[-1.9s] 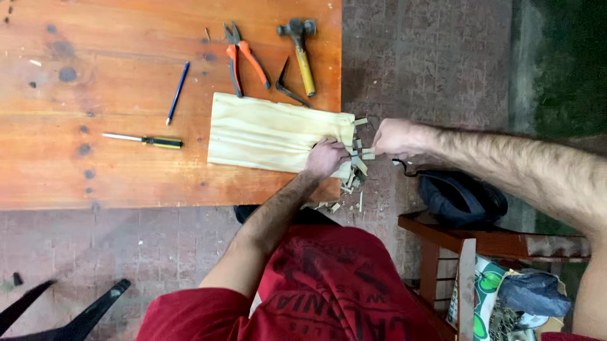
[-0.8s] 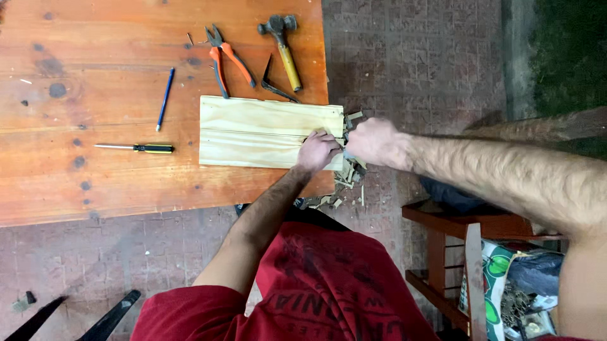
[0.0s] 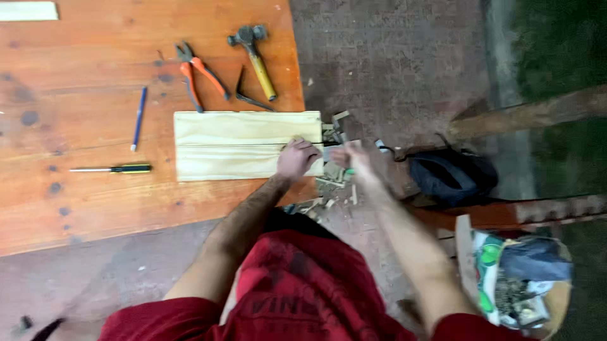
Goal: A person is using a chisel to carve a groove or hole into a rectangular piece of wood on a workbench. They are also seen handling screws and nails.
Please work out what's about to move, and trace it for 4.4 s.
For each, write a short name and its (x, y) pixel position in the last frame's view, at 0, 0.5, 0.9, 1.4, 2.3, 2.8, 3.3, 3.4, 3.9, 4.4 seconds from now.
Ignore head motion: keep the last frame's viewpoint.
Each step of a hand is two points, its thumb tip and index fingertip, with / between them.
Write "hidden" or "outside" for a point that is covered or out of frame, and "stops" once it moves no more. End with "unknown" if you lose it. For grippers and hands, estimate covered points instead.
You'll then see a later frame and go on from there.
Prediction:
black and green handled screwdriver: (346, 159) (333, 159) (338, 163) (366, 169) (361, 167) (360, 166) (350, 165) (344, 167) (332, 178) (328, 151)
right hand: (345, 143)/(334, 149) (330, 144)/(327, 152) (333, 148)/(330, 155) (366, 171)/(362, 166) (359, 170)/(357, 166) (359, 170)/(356, 167) (354, 172)/(354, 172) (354, 182)/(354, 180) (339, 200)/(334, 184) (341, 158)/(341, 162)

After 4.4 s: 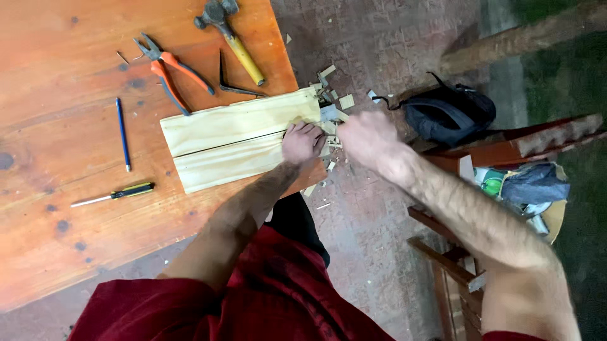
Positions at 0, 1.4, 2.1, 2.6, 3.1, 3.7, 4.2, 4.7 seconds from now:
black and green handled screwdriver: (336, 134) (345, 137) (349, 136) (342, 134) (365, 115) (339, 137) stops
right hand: (351, 141)/(351, 144) (343, 143)/(348, 142) (345, 143)/(351, 137) (345, 142)/(348, 141) (362, 114)/(360, 120) (339, 120)/(337, 128) (336, 123)/(332, 130) (336, 124)/(331, 129)

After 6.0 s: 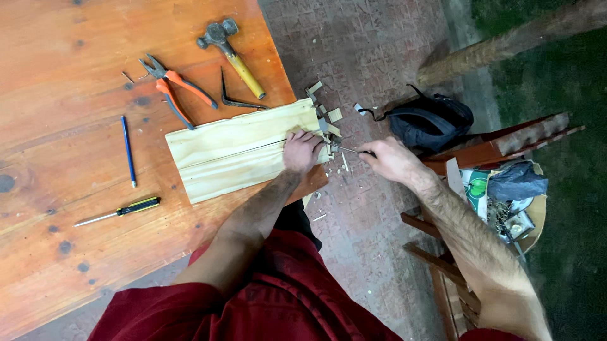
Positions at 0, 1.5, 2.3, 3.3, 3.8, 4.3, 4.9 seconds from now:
black and green handled screwdriver: (362, 152) (347, 152) (344, 135) (334, 137) (349, 136) (343, 137) (337, 134)
right hand: (361, 153)/(356, 152) (352, 156)/(347, 157) (346, 140)/(345, 142) (343, 140)/(344, 147) (353, 143)/(364, 143) (348, 142)/(346, 144) (345, 142)/(355, 148)

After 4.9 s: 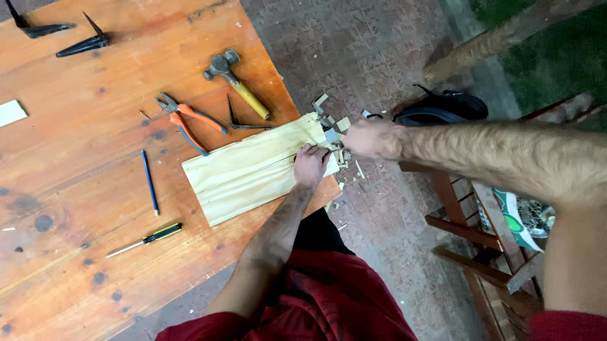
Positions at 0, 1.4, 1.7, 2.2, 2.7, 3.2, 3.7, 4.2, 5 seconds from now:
black and green handled screwdriver: (342, 149) (336, 149) (342, 147) (361, 141) (346, 155) (342, 160) (336, 157) (335, 161) (359, 149)
right hand: (352, 155)/(362, 160) (349, 152)/(357, 160) (348, 150)/(355, 153) (358, 146)/(370, 149) (339, 139)/(338, 149) (336, 143)/(334, 151) (329, 144)/(327, 150) (325, 145)/(321, 151) (355, 155)/(355, 148)

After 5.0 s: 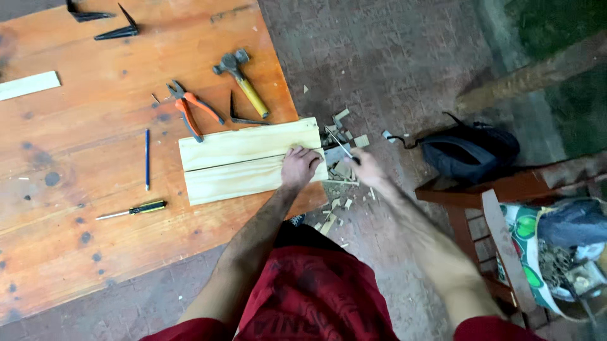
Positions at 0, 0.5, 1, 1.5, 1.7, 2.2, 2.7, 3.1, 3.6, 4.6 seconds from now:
black and green handled screwdriver: (350, 155) (362, 167) (355, 165) (346, 162) (341, 159) (327, 153) (321, 153) (320, 151) (315, 149) (328, 148)
right hand: (344, 161)/(347, 154) (362, 171)/(361, 168) (359, 169)/(355, 168) (349, 164)/(350, 168) (345, 161)/(348, 165) (348, 161)/(350, 161) (336, 153)/(341, 159) (330, 150)/(334, 152) (330, 149)/(336, 155) (340, 148)/(344, 146)

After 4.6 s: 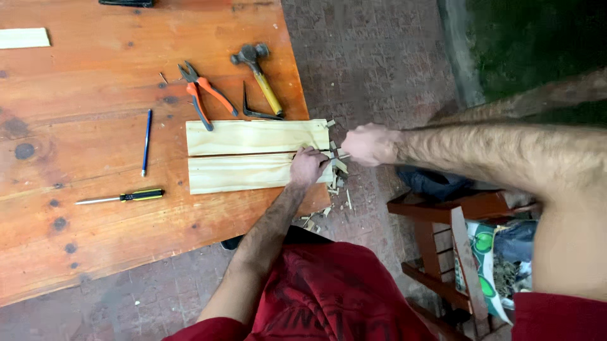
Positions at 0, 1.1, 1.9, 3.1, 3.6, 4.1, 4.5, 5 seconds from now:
black and green handled screwdriver: (343, 156) (342, 166) (332, 169) (374, 177) (367, 175) (354, 165) (352, 161) (340, 156)
right hand: (356, 158)/(359, 157) (340, 151)/(336, 159) (332, 156)/(330, 163) (377, 182)/(369, 175) (374, 179)/(368, 177) (375, 172)/(367, 173) (374, 165)/(367, 166) (351, 160)/(351, 161)

